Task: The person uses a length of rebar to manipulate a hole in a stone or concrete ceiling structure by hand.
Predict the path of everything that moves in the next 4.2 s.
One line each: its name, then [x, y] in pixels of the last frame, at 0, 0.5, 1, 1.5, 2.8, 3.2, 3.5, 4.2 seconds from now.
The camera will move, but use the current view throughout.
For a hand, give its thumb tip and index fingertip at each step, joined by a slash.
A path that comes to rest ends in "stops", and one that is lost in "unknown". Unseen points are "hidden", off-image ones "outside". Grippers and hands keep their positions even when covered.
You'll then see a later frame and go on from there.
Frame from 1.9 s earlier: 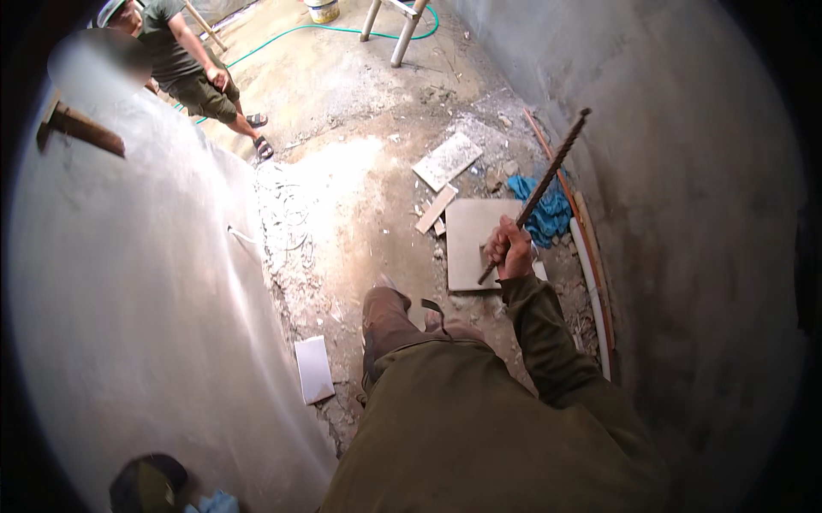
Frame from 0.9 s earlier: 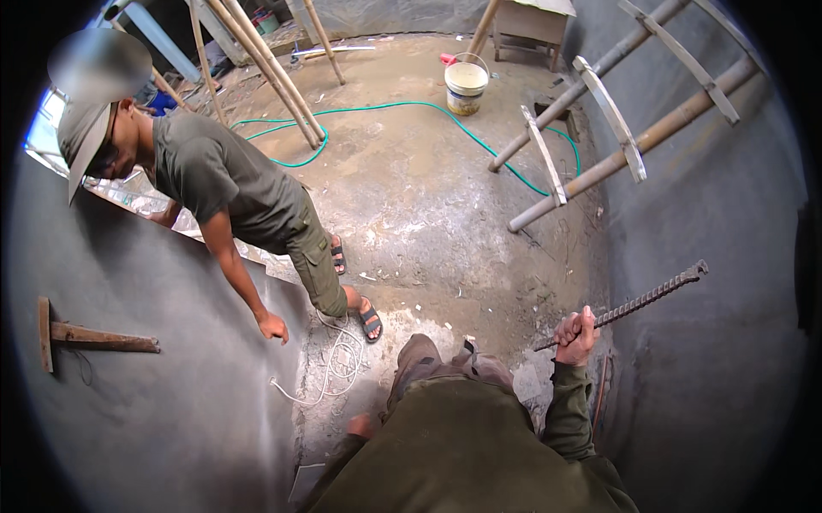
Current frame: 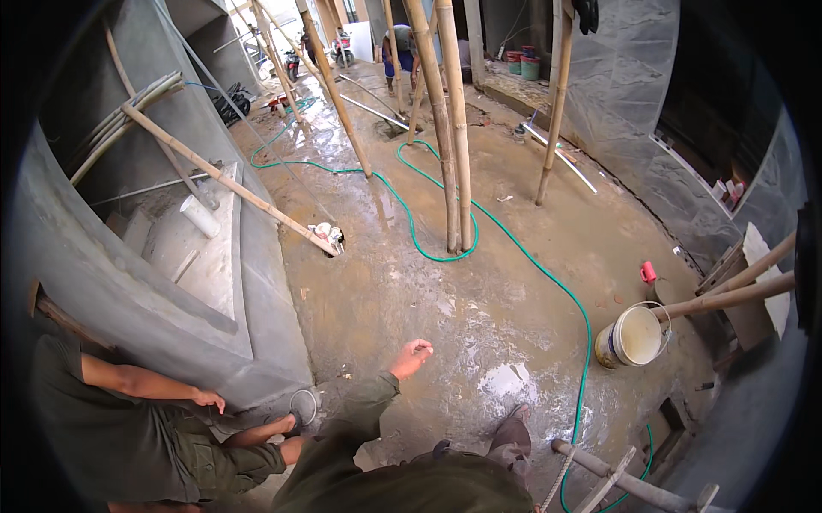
ribbed steel rebar rod: [560, 478] [618, 289] [590, 240] [559, 166] hidden [519, 104] [511, 97] [511, 104]
left hand: [432, 351]/[431, 349] [450, 419]/[446, 421] [472, 231]/[470, 236] [492, 216]/[493, 220] [458, 117]/[459, 119] [462, 116]/[464, 118] [454, 108]/[456, 111] [441, 89]/[442, 91]
right hand: [533, 506]/[538, 512] [618, 312]/[622, 322] [593, 254]/[599, 265] [569, 172]/[576, 180] [539, 139]/[545, 144] [521, 108]/[527, 111] [512, 99]/[518, 102] [511, 103]/[519, 107]

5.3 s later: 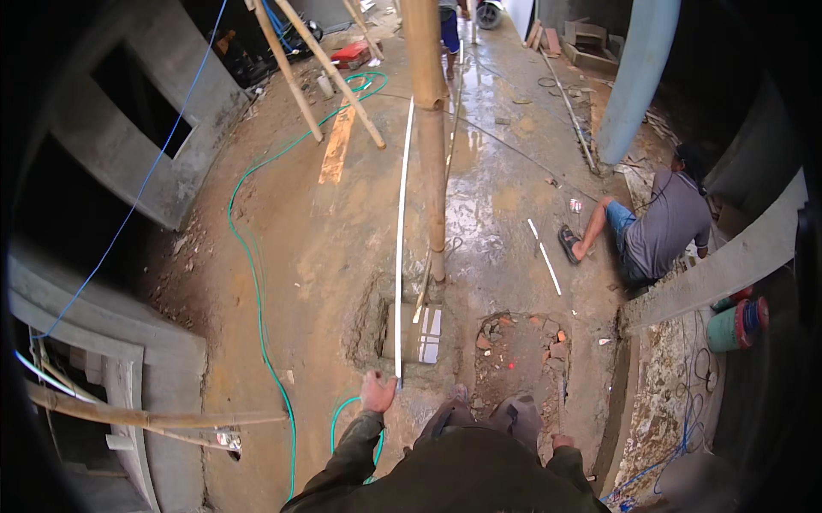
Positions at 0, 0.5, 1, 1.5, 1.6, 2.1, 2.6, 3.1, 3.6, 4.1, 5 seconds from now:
ribbed steel rebar rod: [561, 410] [565, 327] [570, 307] [553, 267] [545, 253] [533, 218] [547, 237] [560, 255] [572, 273] [598, 248] [659, 229]
left hand: [389, 376]/[375, 369] [408, 197]/[369, 175] [422, 165]/[393, 160] [418, 185]/[392, 176] [415, 194]/[387, 187] [415, 207]/[380, 203] [436, 160]/[409, 152] [444, 162]/[420, 150] [411, 214]/[383, 203] [414, 199]/[384, 213] [594, 128]/[584, 125]
right hand: [550, 436]/[554, 438] [561, 352]/[569, 359] [575, 331]/[582, 337] [563, 288]/[571, 295] [557, 276]/[566, 283] [543, 227]/[552, 234] [532, 199]/[538, 204] [549, 235]/[553, 241] [573, 295]/[577, 301] [600, 259]/[604, 268] [654, 238]/[657, 249]

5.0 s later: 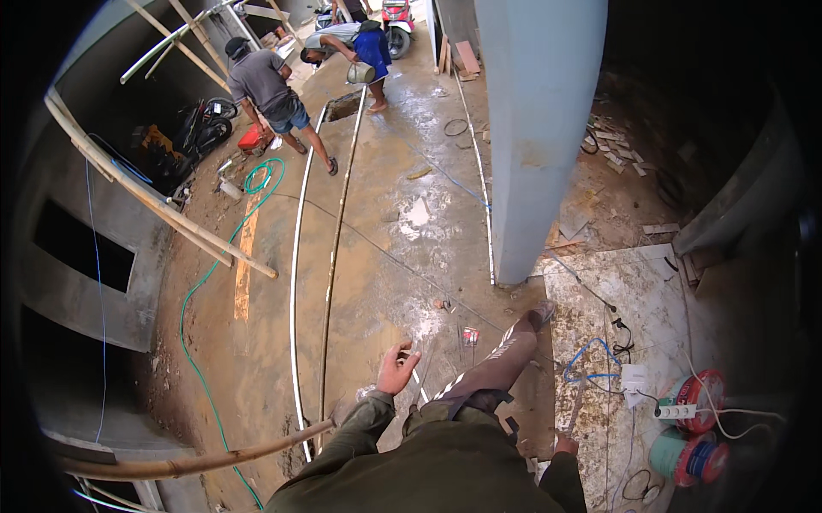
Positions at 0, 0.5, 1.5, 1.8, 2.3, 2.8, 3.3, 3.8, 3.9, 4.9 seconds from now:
ribbed steel rebar rod: [575, 410] [628, 371] [710, 290] hidden hidden hidden hidden hidden hidden [707, 316]
left hand: [419, 355]/[410, 342] [597, 241]/[594, 238] [693, 183]/[685, 184] [716, 158]/[710, 161] unknown
right hand: [556, 434]/[562, 440] [617, 386]/[612, 400] [685, 270]/[685, 277] [705, 213]/[705, 216] [732, 57]/[731, 56] unknown

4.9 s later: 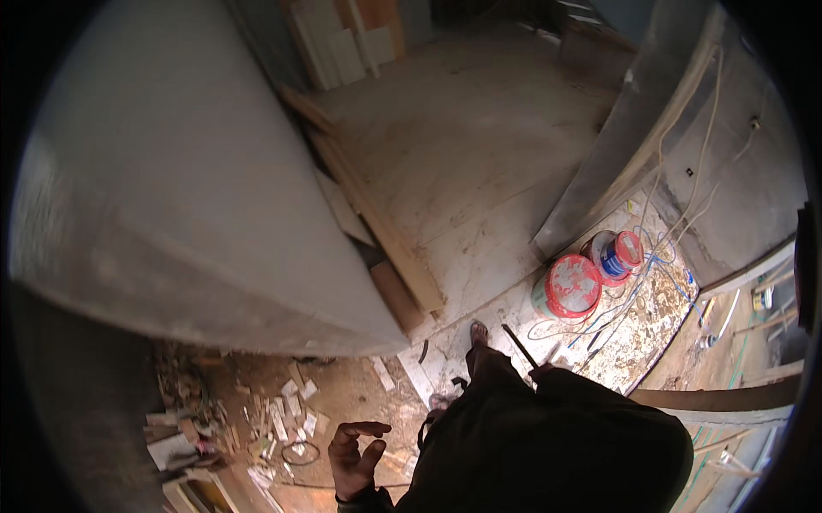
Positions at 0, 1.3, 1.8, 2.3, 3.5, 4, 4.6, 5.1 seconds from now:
ribbed steel rebar rod: [520, 348] hidden [547, 163] [549, 101] [540, 20] [532, 3] [545, 4] [562, 5]
left hand: [384, 442]/[372, 433] outside outside outside [500, 18]/[497, 19] [532, 3]/[531, 3] [541, 2]/[538, 2] [557, 2]/[554, 2]
right hand: [527, 374]/[536, 377] [541, 221]/[548, 229] [545, 170]/[552, 176] [543, 103]/[549, 111] [543, 20]/[545, 22] [535, 4]/[536, 4] [557, 39]/[556, 40] [571, 30]/[571, 32]

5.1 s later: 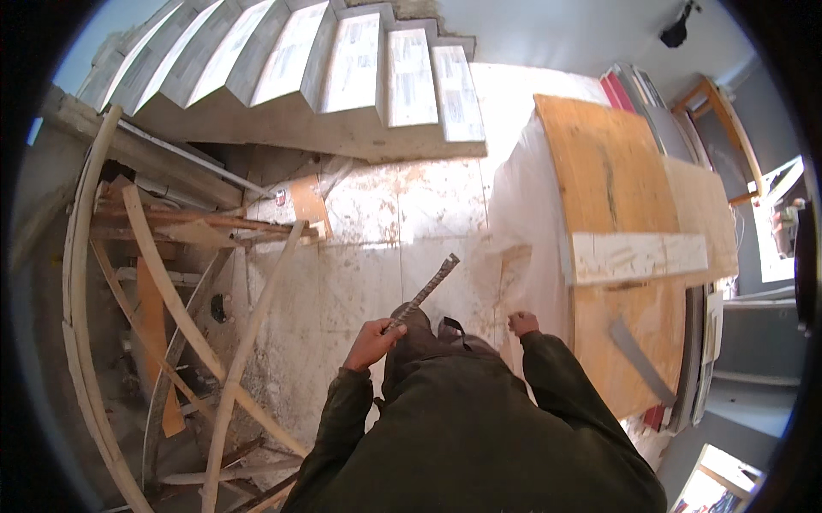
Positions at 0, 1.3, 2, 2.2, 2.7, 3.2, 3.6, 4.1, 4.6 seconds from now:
ribbed steel rebar rod: [421, 295] outside outside outside outside outside outside outside outside
left hand: [405, 327]/[396, 340] outside/[395, 0] outside outside outside outside outside outside outside
right hand: [511, 316]/[510, 320] outside outside outside outside [166, 4]/[162, 11] [132, 48]/[128, 58] [98, 154]/[94, 168] [102, 182]/[98, 194]

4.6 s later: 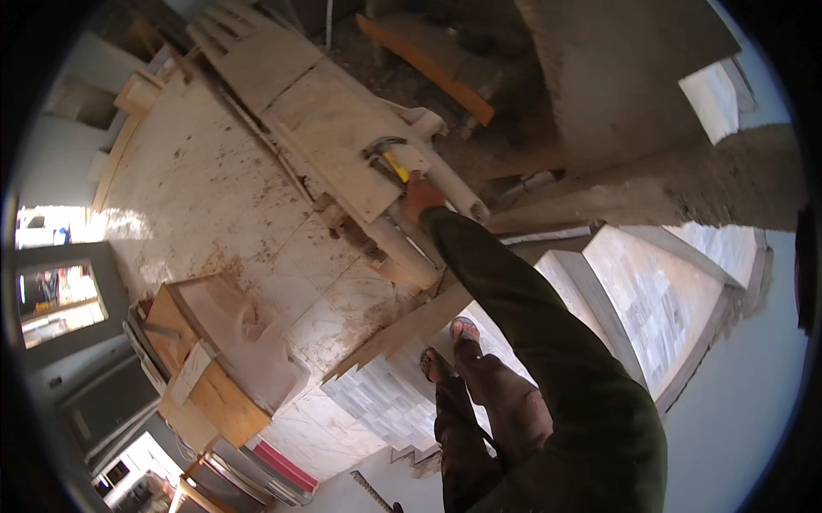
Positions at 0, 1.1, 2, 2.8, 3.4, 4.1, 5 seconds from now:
ribbed steel rebar rod: [372, 492] [331, 456] [338, 453] [357, 423] [344, 481] [237, 394] hidden
hammers with yellow and black handles: [397, 165] [550, 281] [547, 286] [543, 297] [569, 304] [569, 304] hidden
left hand: [399, 506]/[404, 508] [353, 484]/[352, 489] [358, 474]/[356, 483] [360, 454]/[360, 455] outside [269, 419]/[288, 450] unknown
right hand: [410, 197]/[418, 177] [552, 304]/[557, 294] [552, 300]/[556, 295] [551, 317]/[565, 302] [670, 100]/[679, 76] unknown

